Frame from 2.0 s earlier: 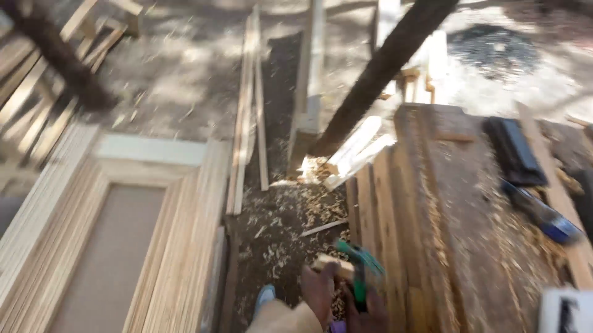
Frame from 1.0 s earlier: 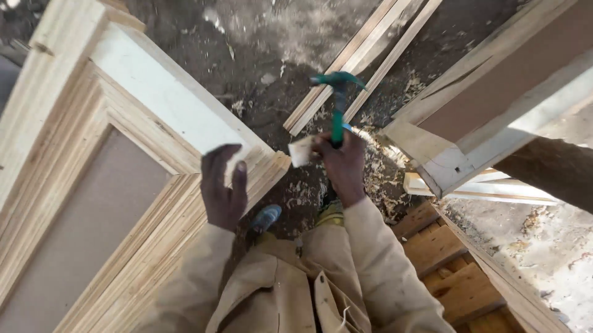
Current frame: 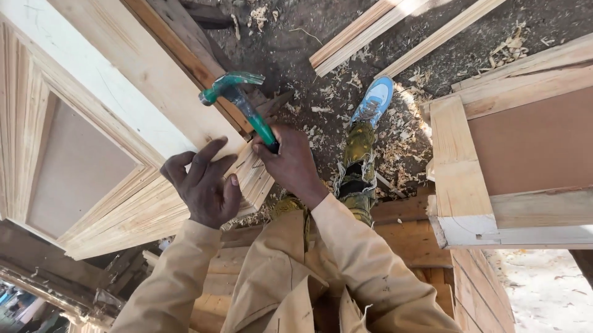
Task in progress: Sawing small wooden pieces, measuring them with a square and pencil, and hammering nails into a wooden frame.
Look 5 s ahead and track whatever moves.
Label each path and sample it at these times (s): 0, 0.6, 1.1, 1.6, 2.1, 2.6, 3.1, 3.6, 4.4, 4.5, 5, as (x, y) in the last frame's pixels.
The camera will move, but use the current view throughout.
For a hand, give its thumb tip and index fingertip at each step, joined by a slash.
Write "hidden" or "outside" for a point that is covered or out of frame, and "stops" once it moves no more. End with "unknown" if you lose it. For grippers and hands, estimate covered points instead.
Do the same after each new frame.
green claw hammer: (259, 126) (310, 156) (309, 181) (336, 179) (311, 174) (304, 175) (324, 175) (300, 181) (316, 201) (317, 185) (318, 187)
left hand: (236, 180)/(240, 159) (243, 170)/(245, 162) (240, 166)/(238, 164) (241, 166)/(239, 165) (243, 167)/(240, 163) (245, 164)/(241, 161) (245, 167)/(242, 164) (225, 171)/(234, 166) (209, 174)/(226, 165) (211, 175)/(224, 172) (200, 177)/(215, 168)
right hand: (254, 140)/(254, 140) (298, 170)/(305, 151) (309, 205)/(312, 168) (329, 206)/(339, 175) (320, 202)/(322, 170) (311, 197)/(309, 166) (320, 201)/(323, 170) (310, 202)/(309, 168) (325, 225)/(323, 184) (319, 220)/(318, 242) (326, 215)/(327, 171)

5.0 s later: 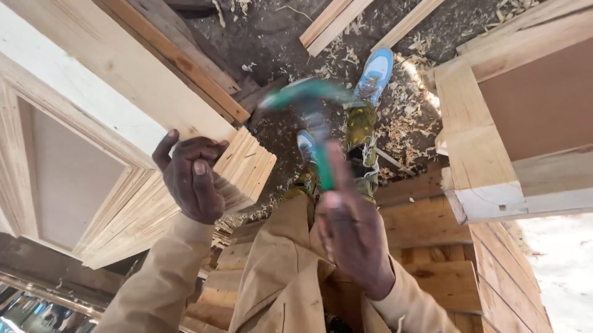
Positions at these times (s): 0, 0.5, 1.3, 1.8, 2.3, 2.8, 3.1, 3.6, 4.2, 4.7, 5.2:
green claw hammer: (324, 165) (290, 198) (291, 201) (323, 199) (302, 208) (319, 200) (297, 203) (279, 237) (295, 211) (387, 162) (372, 166)
left hand: (193, 162)/(210, 153) (199, 84)/(190, 106) (210, 88)/(206, 89) (210, 87)/(209, 85) (214, 91)/(206, 93) (205, 90)/(201, 91) (203, 91)/(197, 93) (209, 85)/(196, 95) (210, 85)/(202, 88) (208, 87)/(204, 87) (208, 88)/(201, 92)
right hand: (336, 194)/(334, 146) (300, 224)/(295, 183) (302, 228)/(299, 189) (333, 228)/(334, 188) (314, 223)/(310, 189) (330, 218)/(322, 185) (301, 230)/(302, 194) (292, 259)/(290, 225) (298, 252)/(300, 207) (374, 185)/(384, 139) (373, 201)/(368, 157)

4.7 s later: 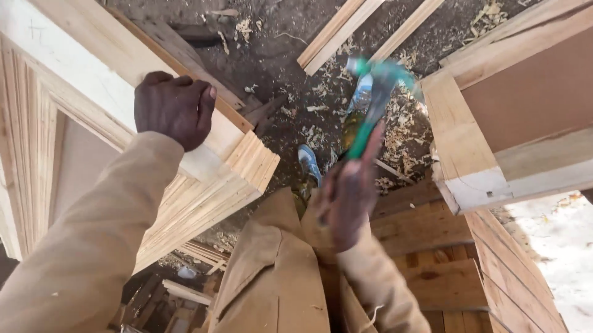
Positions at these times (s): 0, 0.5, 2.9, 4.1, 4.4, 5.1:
green claw hammer: (363, 137) (349, 146) (398, 171) (358, 148) (306, 166) (295, 176)
metal nail: hidden hidden outside (246, 122) (244, 126) (238, 138)
left hand: (211, 89)/(207, 91) (210, 91)/(204, 96) outside (222, 108)/(242, 114) (218, 114)/(248, 115) (223, 118)/(232, 131)
right hand: (354, 157)/(359, 119) (355, 173)/(349, 139) (403, 167)/(408, 163) (350, 156)/(378, 127) (319, 174)/(317, 152) (303, 190)/(303, 159)

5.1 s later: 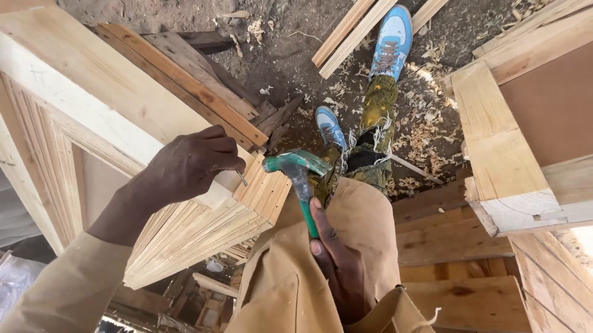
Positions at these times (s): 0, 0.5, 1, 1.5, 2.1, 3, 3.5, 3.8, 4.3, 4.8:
green claw hammer: (309, 217) (361, 211) (405, 220) (339, 290) outside outside outside stops
left hand: (223, 157)/(233, 172) (200, 160)/(234, 169) (225, 182)/(228, 179) (179, 332)/(170, 317) outside outside outside outside outside outside
right hand: (317, 245)/(316, 205) (349, 246)/(369, 204) (401, 257)/(412, 225) outside/(311, 332) outside outside outside outside outside outside

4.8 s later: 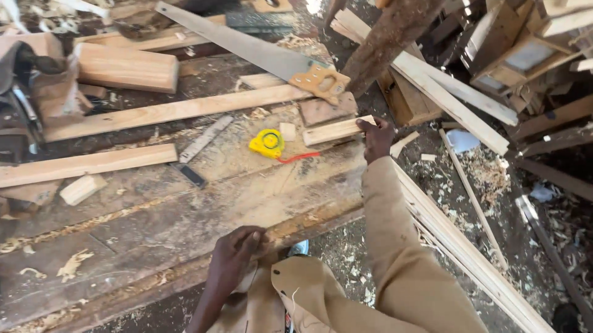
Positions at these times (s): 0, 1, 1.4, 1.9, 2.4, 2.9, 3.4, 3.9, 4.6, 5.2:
short pale wooden strip: (338, 130) (230, 202) (146, 232) (187, 210) (233, 211) (193, 223) stops
metal try square with black handle: (197, 150) (197, 150) (192, 145) (285, 214) (297, 254) (218, 202) (207, 202) stops
short red pencil: hidden hidden hidden hidden hidden hidden hidden (213, 214) (202, 231) hidden
left hand: (257, 233)/(266, 235) (232, 224)/(216, 206) (145, 250)/(130, 226) (180, 223)/(191, 220) (226, 228)/(222, 206) (197, 234)/(192, 207) (199, 244)/(202, 225) (198, 243)/(198, 231) (196, 243)/(196, 231) (196, 239)/(196, 227)
right hand: (357, 121)/(369, 115) (269, 220)/(266, 211) (169, 183)/(184, 169) (276, 258)/(285, 233) (311, 272)/(305, 278) (218, 229)/(221, 227) (217, 221)/(216, 219) (213, 216)/(210, 215) (204, 231)/(201, 232) (210, 240)/(210, 236)

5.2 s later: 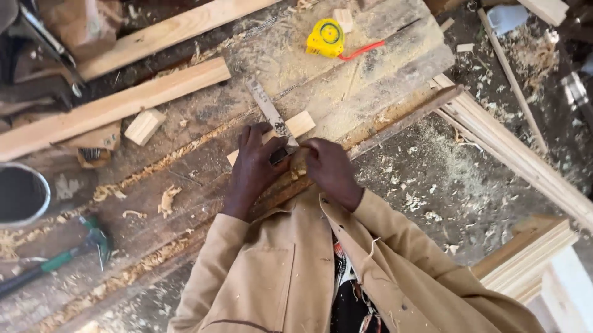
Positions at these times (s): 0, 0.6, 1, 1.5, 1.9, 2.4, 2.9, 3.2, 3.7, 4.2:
short pale wooden strip: (272, 138) (296, 124) (295, 123) (277, 133) (293, 122) (284, 141) (289, 138) (295, 131) (297, 128) (290, 135)
metal try square with black handle: (275, 120) (379, 112) (383, 106) (340, 119) (277, 109) (287, 113) (285, 116) (293, 108) stops
short red pencil: hidden hidden hidden hidden (282, 134) (297, 140) (311, 146) (319, 149) (328, 145) (315, 133)
left hand: (284, 154)/(283, 142) (301, 143)/(286, 114) (315, 140)/(289, 114) (272, 146)/(269, 135) (280, 153)/(277, 133) (286, 155)/(284, 132) (291, 155)/(283, 141) (287, 146)/(287, 145) stops
right hand: (303, 151)/(298, 149) (379, 143)/(379, 143) (387, 141)/(388, 141) (346, 145)/(358, 136) (279, 146)/(272, 143) (300, 157)/(300, 143) (306, 155)/(303, 145) (306, 155)/(305, 140) (312, 139)/(310, 130) (304, 130)/(298, 132)

